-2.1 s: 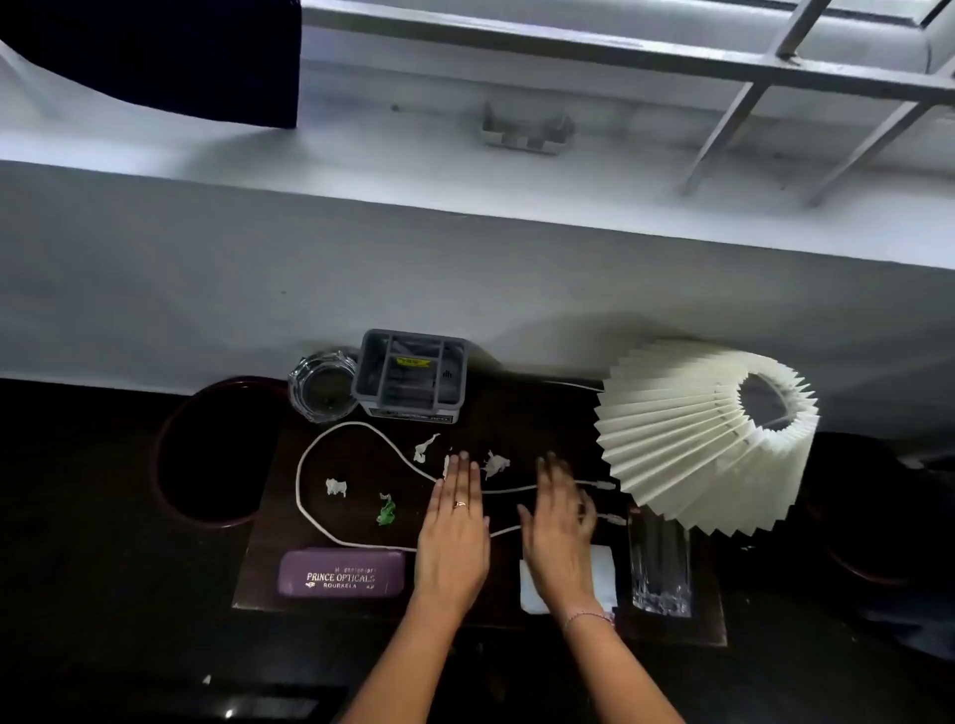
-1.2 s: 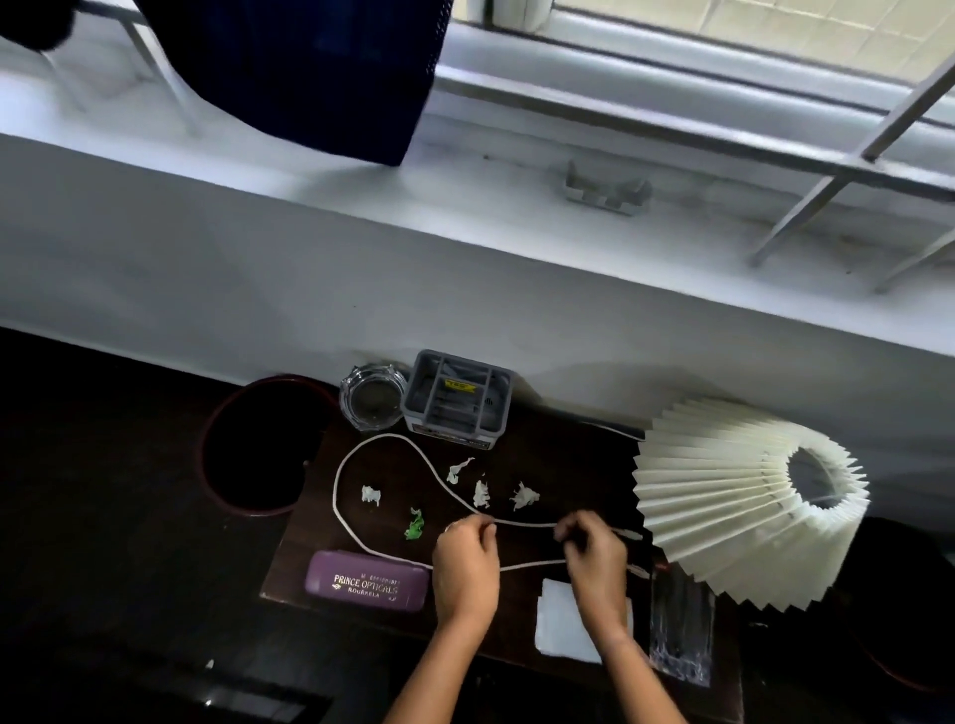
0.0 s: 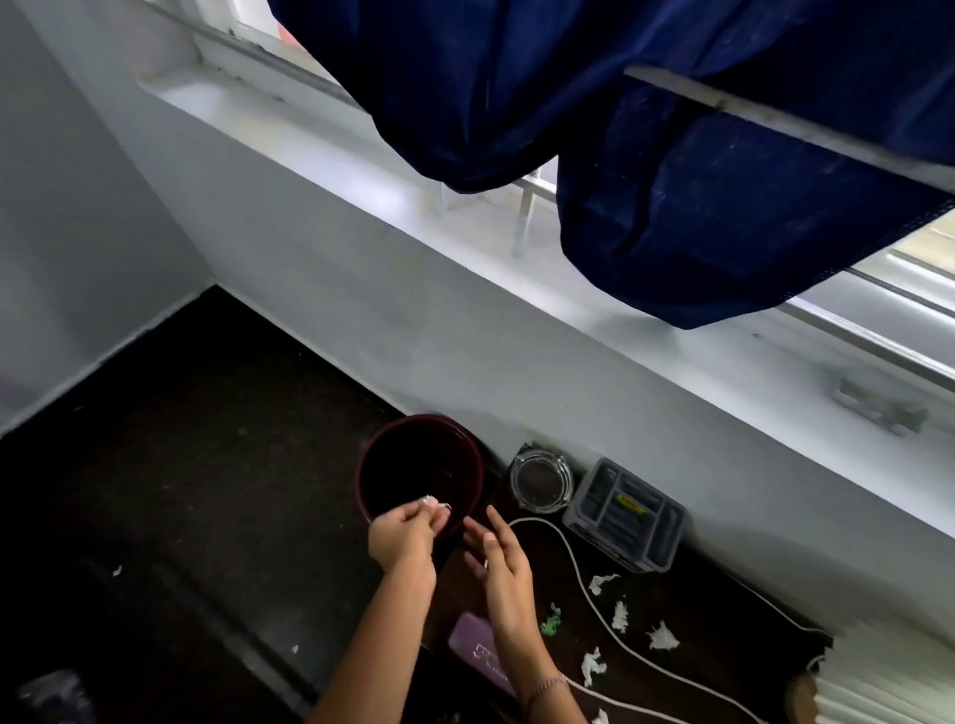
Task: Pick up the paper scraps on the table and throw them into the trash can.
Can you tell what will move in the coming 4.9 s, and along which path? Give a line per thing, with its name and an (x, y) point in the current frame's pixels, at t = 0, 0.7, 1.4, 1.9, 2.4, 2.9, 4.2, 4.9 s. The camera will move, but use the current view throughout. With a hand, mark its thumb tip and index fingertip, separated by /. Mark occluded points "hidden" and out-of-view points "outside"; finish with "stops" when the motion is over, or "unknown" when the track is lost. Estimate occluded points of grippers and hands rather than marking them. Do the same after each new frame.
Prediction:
crumpled white paper scrap: (600, 717) (600, 717) (600, 717) (582, 713) (506, 580) (452, 498) (448, 480) (448, 480)
crumpled white paper scrap: (592, 666) (592, 666) (592, 666) (592, 666) (592, 666) (592, 666) (582, 659) (538, 608)
left hand: (435, 508)/(431, 502) (463, 548)/(465, 547) (539, 645)/(541, 648) (532, 659)/(533, 659) (508, 590)/(519, 588) (437, 503)/(437, 501) (541, 630)/(540, 641) (544, 624)/(541, 615)
right hand: (487, 534)/(486, 504) (532, 571)/(521, 553) outside outside/(586, 714) (509, 589)/(520, 566) (466, 504)/(457, 482) (604, 707)/(584, 668) (552, 618)/(552, 605)

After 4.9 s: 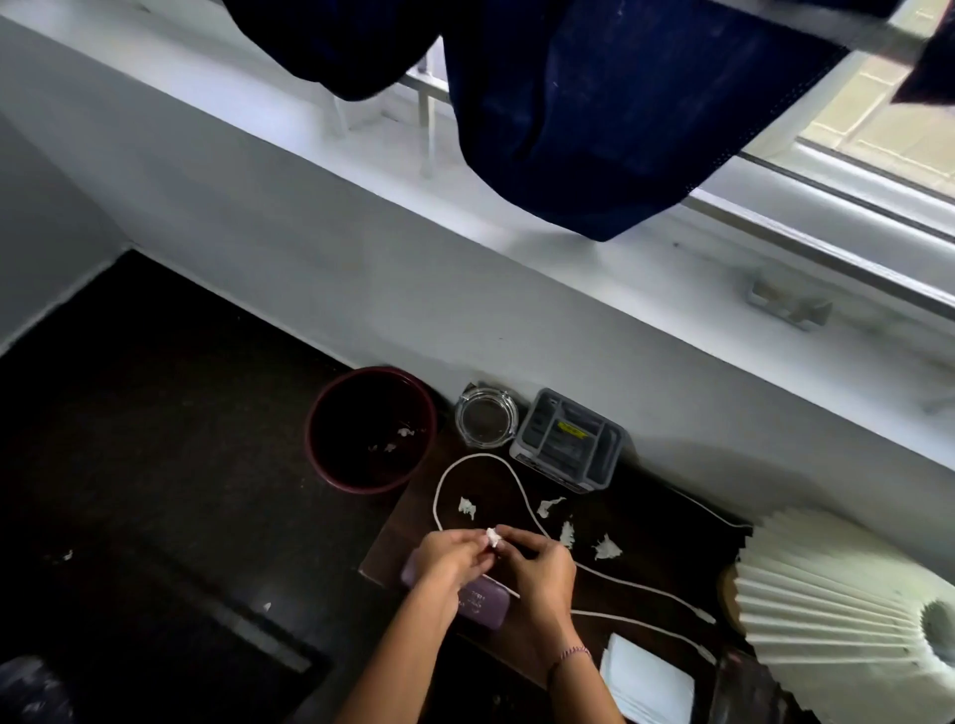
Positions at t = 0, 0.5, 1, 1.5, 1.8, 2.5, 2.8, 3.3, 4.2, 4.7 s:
crumpled white paper scrap: (492, 537) (427, 496) (377, 433) (379, 424) stops
wide white paper scrap: (606, 548) (606, 548) (606, 548) (606, 548) (601, 549) (591, 552) (554, 540) (497, 518) (395, 434) (393, 419)
left hand: (487, 548)/(487, 541) (413, 498)/(412, 495) (355, 444)/(357, 452) (444, 499)/(448, 510) (492, 521)/(496, 532) (507, 522)/(508, 532) (517, 533)/(517, 530) (494, 528)/(493, 522) (345, 432)/(348, 429) (386, 468)/(390, 472)
right hand: (495, 542)/(496, 531) (425, 493)/(410, 479) (420, 456)/(408, 428) (529, 517)/(519, 491) (602, 557)/(591, 532) (611, 558)/(603, 539) (563, 521)/(572, 516) (496, 515)/(505, 490) (395, 422)/(385, 406) (474, 471)/(459, 457)

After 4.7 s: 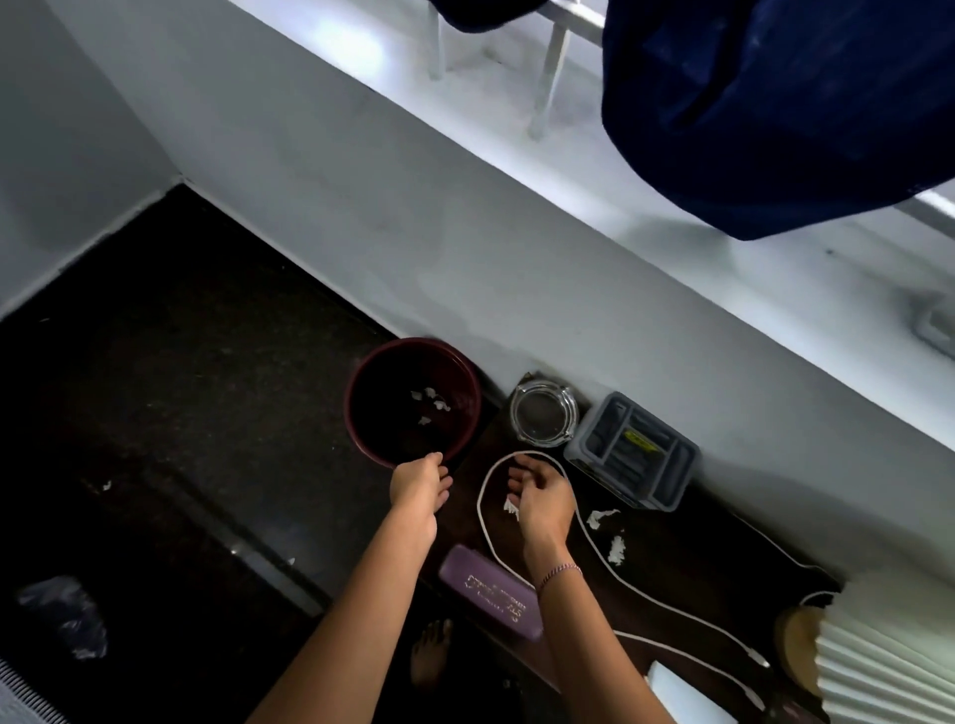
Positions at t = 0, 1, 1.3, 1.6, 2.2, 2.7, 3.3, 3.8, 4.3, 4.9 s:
oblong white paper scrap: (616, 551) (611, 540) (578, 524) (521, 511) (413, 404) (395, 407) stops
green paper scrap: (547, 556) (547, 556) (547, 556) (547, 556) (547, 556) hidden hidden hidden (407, 409) hidden
left hand: (438, 460)/(438, 462) (520, 526)/(525, 532) (533, 531)/(534, 531) (535, 535)/(533, 531) (397, 443)/(398, 434) (434, 487)/(434, 489) (474, 522)/(478, 522) (474, 515)/(476, 512) (393, 432)/(394, 429) (425, 468)/(428, 470)
right hand: (531, 475)/(516, 458) (629, 577)/(626, 554) (603, 538)/(603, 530) (545, 527)/(560, 511) (466, 454)/(467, 428) (544, 520)/(532, 494) (549, 576)/(534, 551) (479, 508)/(483, 488) (476, 454)/(466, 437) (510, 523)/(494, 496)

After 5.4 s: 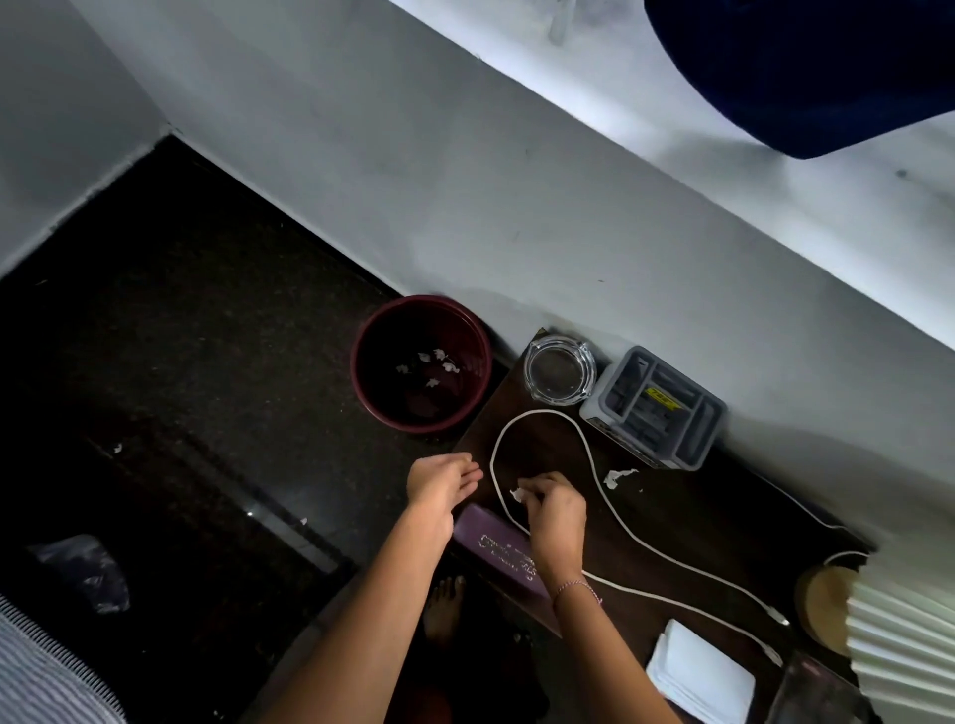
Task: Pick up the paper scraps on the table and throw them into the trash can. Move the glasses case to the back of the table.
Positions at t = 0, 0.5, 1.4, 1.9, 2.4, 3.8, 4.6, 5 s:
square white paper scrap: (519, 493) (502, 476) (450, 387) (450, 387) (450, 387) hidden hidden hidden
twisted white paper scrap: (618, 476) (618, 476) (618, 476) (618, 476) (634, 479) (448, 405) (473, 412) hidden
purple glasses case: (501, 549) (501, 549) (501, 549) (501, 549) (501, 549) (501, 549) (504, 547) (533, 549)
left hand: (466, 467)/(468, 461) (506, 493)/(503, 487) (453, 438)/(458, 435) (532, 472)/(533, 471) (557, 478)/(555, 479) (428, 439)/(429, 411) (456, 510)/(460, 503) (479, 519)/(492, 511)
right hand: (526, 494)/(519, 486) (511, 486)/(508, 466) (581, 473)/(569, 459) (623, 505)/(608, 489) (628, 498)/(616, 478) (560, 466)/(548, 450) (570, 585)/(569, 567) (609, 603)/(614, 573)

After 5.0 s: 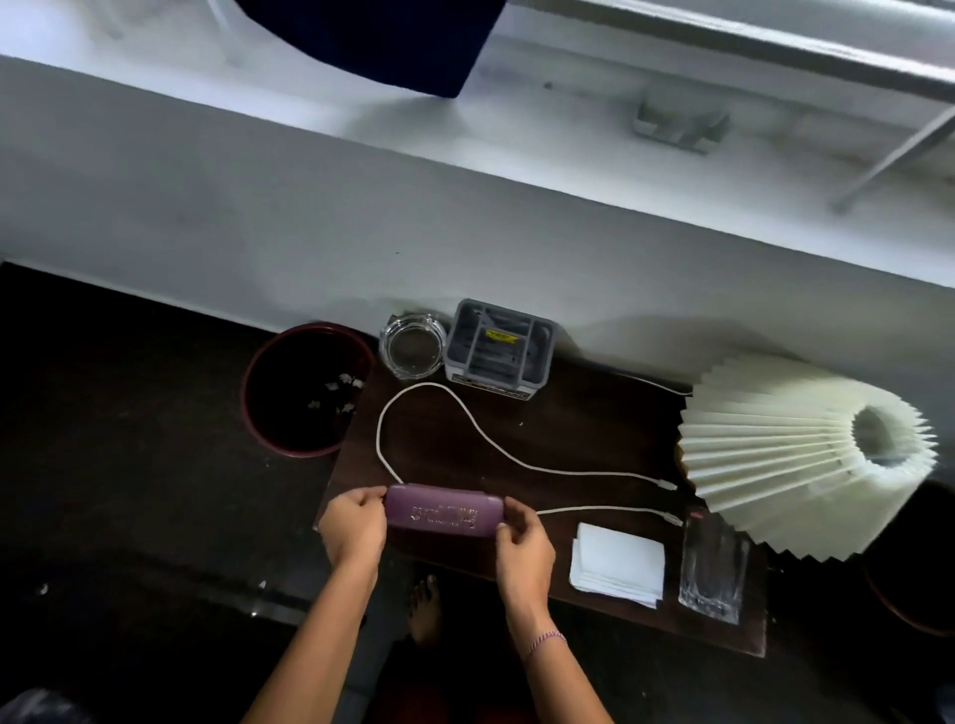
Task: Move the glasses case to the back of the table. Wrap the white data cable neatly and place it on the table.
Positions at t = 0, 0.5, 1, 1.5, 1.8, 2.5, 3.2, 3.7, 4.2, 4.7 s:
purple glasses case: (443, 511) (571, 455) (589, 425) (590, 419) (598, 392) (602, 371) stops
white data cable: (380, 418) (380, 418) (380, 418) (380, 418) (380, 418) (380, 418) (372, 428) (352, 425) (348, 421) (357, 420)
left hand: (367, 499)/(382, 488) (510, 442)/(514, 432) (556, 427)/(542, 405) (566, 471)/(574, 425) (572, 446)/(578, 400) (580, 454)/(597, 417) (574, 523)/(580, 517) (564, 496)/(576, 491) (535, 546)/(561, 542) (540, 505)/(556, 480)
right hand: (505, 526)/(507, 500) (621, 478)/(632, 453) (630, 447)/(642, 427) (627, 486)/(619, 430) (626, 463)/(624, 406) (655, 515)/(634, 448) (604, 471)/(585, 461) (558, 472)/(558, 461) (620, 458)/(603, 440) (510, 512)/(498, 483)

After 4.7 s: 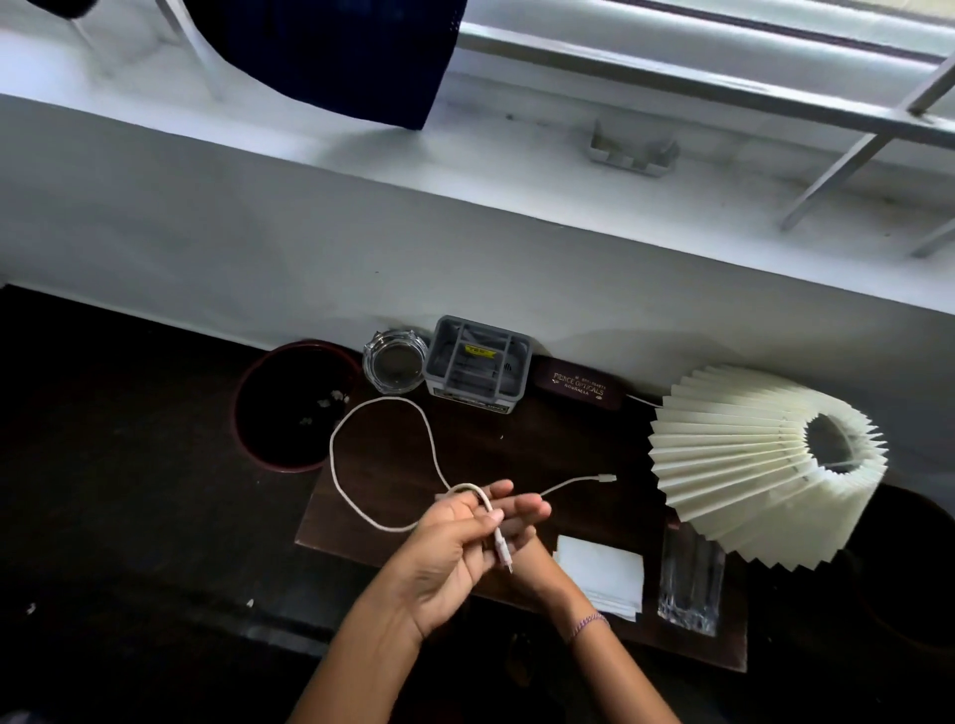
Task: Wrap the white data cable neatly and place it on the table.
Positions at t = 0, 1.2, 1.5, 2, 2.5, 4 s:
white data cable: (334, 433) (387, 492) (397, 481) (381, 426) (327, 417) (383, 430)
left hand: (503, 511)/(519, 486) (369, 442)/(397, 429) (377, 445)/(412, 449) (365, 393)/(391, 367) (302, 377)/(309, 356) (371, 391)/(395, 391)
right hand: (481, 522)/(472, 493) (365, 440)/(375, 423) (382, 422)/(377, 409) (365, 423)/(344, 422) (309, 447)/(311, 445) (381, 443)/(359, 454)

